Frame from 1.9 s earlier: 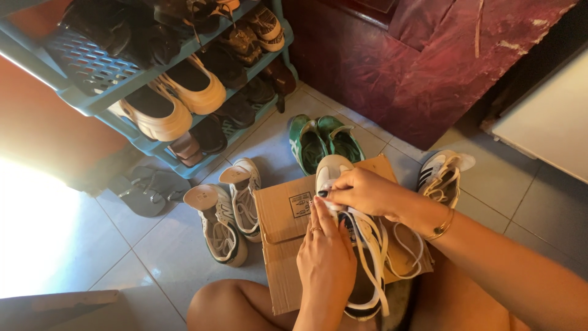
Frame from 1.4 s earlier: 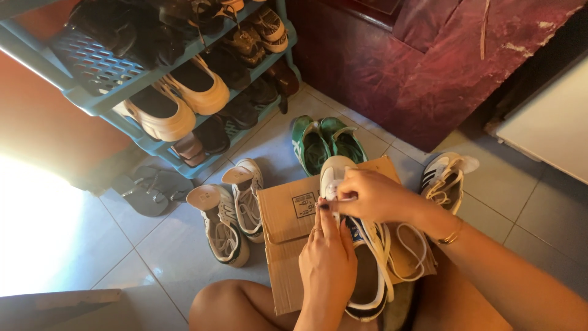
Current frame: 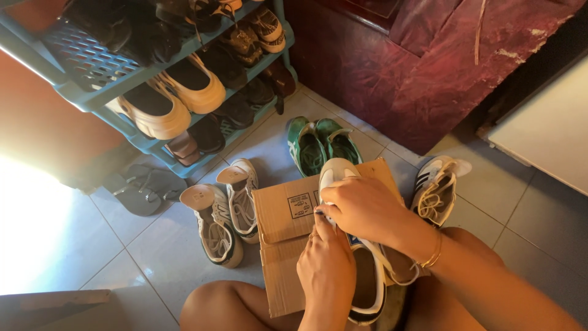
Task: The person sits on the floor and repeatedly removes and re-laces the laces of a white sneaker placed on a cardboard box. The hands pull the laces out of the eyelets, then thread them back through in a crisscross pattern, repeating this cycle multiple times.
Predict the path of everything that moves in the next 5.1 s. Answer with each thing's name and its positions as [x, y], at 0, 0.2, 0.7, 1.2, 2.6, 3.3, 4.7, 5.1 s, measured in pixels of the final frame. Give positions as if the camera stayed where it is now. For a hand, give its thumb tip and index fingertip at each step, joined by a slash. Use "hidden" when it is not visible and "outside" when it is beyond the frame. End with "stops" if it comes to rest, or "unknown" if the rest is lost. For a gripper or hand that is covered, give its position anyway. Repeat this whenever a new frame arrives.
white shoelace: [354, 225] [349, 206] [337, 205] [324, 206] [348, 213] [354, 208] [343, 216] [348, 216]
left hand: [339, 228]/[318, 217] [338, 231]/[311, 210] [334, 230]/[309, 213] [332, 226]/[308, 210] [344, 225]/[328, 189] [364, 256]/[368, 234] [341, 211]/[350, 193] [347, 212]/[350, 205]
right hand: [316, 210]/[330, 207] [343, 193]/[337, 188] [331, 200]/[344, 194] [318, 187]/[332, 189] [370, 199]/[365, 209] [380, 211]/[370, 187] [359, 229]/[370, 230] [369, 226]/[373, 226]

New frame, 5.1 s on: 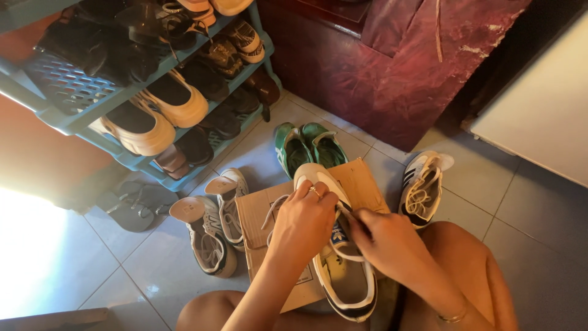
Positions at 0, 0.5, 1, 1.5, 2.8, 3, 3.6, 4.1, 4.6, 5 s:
white shoelace: [331, 216] [322, 206] [331, 210] [331, 215] [326, 203] [328, 201] [314, 196] [330, 195] [332, 187] [340, 183]
left hand: [329, 213]/[331, 206] [313, 202]/[316, 191] [325, 214]/[331, 206] [325, 209]/[338, 201] [320, 186]/[326, 174] [327, 206]/[338, 195] [312, 178]/[315, 170] [340, 215]/[310, 188] [332, 213]/[301, 180] [330, 216]/[297, 183]
right hand: [352, 224]/[357, 225] [347, 229]/[358, 233] [347, 227]/[358, 232] [357, 226]/[362, 225] [340, 236]/[351, 230] [338, 236]/[348, 229] [350, 221]/[357, 225] [348, 175]/[348, 178] [340, 208]/[330, 197] [379, 146]/[373, 140]

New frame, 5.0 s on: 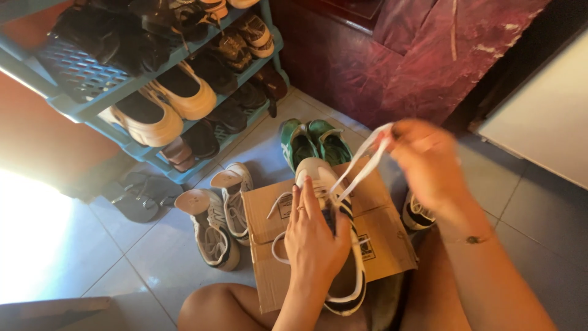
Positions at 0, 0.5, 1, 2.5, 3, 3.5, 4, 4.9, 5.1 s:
white shoelace: [347, 180] [346, 180] [335, 197] [315, 193] [312, 192] [340, 191] [355, 198] [345, 205] [336, 202]
left hand: [336, 213]/[303, 179] [332, 212]/[301, 179] [316, 216]/[309, 187] [303, 224]/[293, 196] [308, 223]/[284, 193] [311, 225]/[286, 193] [308, 226]/[294, 190] [308, 216]/[322, 182] [315, 212]/[322, 176]
right hand: [388, 144]/[382, 138] [389, 151]/[388, 149] [369, 205]/[367, 199] [338, 218]/[332, 204] [312, 214]/[316, 207] [439, 118]/[426, 158] [500, 134]/[499, 163] [348, 230]/[372, 214] [348, 232]/[359, 206]

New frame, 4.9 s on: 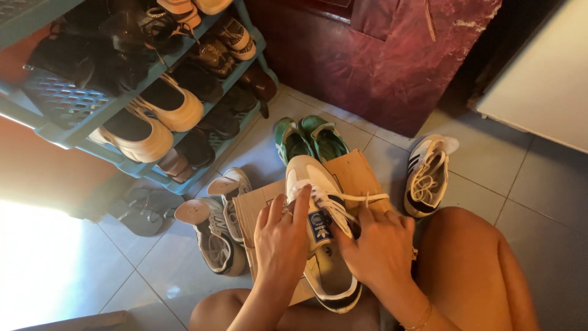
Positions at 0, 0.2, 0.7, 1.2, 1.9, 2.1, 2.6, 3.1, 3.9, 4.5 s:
white shoelace: [331, 202] [321, 200] [321, 198] [306, 195] [271, 206] [279, 206] [283, 200] [321, 198] [306, 203] [317, 196]
left hand: [293, 218]/[302, 182] [300, 213]/[303, 176] [303, 207]/[302, 184] [268, 188]/[263, 178] [145, 196]/[180, 180] [205, 197]/[193, 198] [209, 243]/[244, 228] [334, 285]/[350, 269] [306, 222]/[280, 200] [304, 232]/[279, 197]
right hand: [336, 226]/[358, 208] [335, 229]/[344, 202] [344, 234]/[345, 202] [344, 233]/[345, 208] [340, 238]/[339, 208] [340, 239]/[338, 200] [337, 220]/[341, 193] [349, 212]/[328, 210] [293, 200]/[288, 191] [290, 178]/[302, 189]

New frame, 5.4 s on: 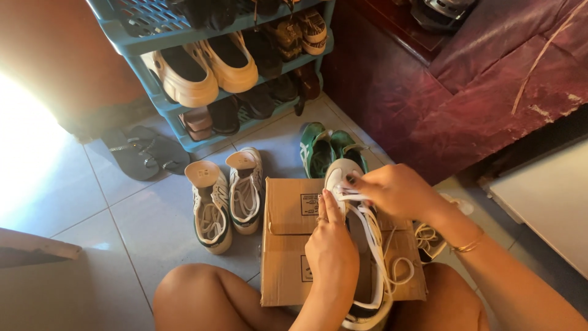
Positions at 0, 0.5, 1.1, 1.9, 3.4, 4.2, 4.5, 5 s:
white shoelace: [356, 200] [363, 190] [352, 185] [360, 200] [369, 185] [360, 203] [361, 200] [350, 194]
left hand: [337, 237]/[318, 192] [336, 238]/[321, 194] [337, 237]/[320, 196] [340, 235]/[320, 192] [346, 226]/[327, 190] [272, 182]/[275, 158] [340, 209]/[333, 193] [343, 203]/[340, 200]
right hand: [360, 189]/[374, 201] [399, 151]/[390, 164] [340, 160]/[338, 167] [385, 199]/[355, 175] [375, 161]/[362, 156] [394, 185]/[381, 172] [377, 200]/[378, 198] [364, 201]/[367, 196]

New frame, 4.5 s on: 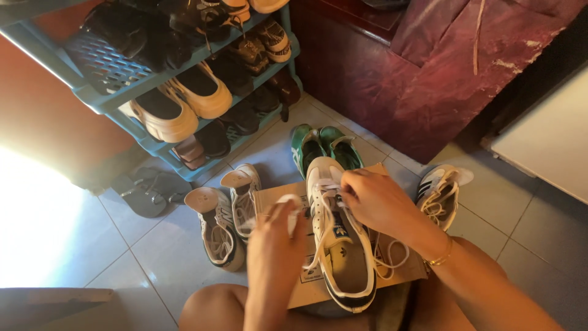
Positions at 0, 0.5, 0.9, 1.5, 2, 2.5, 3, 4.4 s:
white shoelace: [327, 198] [321, 193] [333, 194] [335, 191] [332, 188] [334, 189] [334, 191] [339, 177]
left hand: [304, 213]/[296, 198] [315, 204]/[313, 201] [333, 205]/[309, 171] [324, 217]/[296, 178] [323, 217]/[296, 181] [324, 215]/[297, 183] [347, 217]/[316, 182] [325, 211]/[298, 184]
right hand: [346, 194]/[347, 192] [336, 196]/[339, 191] [337, 188]/[335, 188] [336, 197]/[344, 191] [328, 178]/[334, 179] [353, 202]/[358, 194] [354, 212]/[346, 215] [370, 148]/[367, 143]

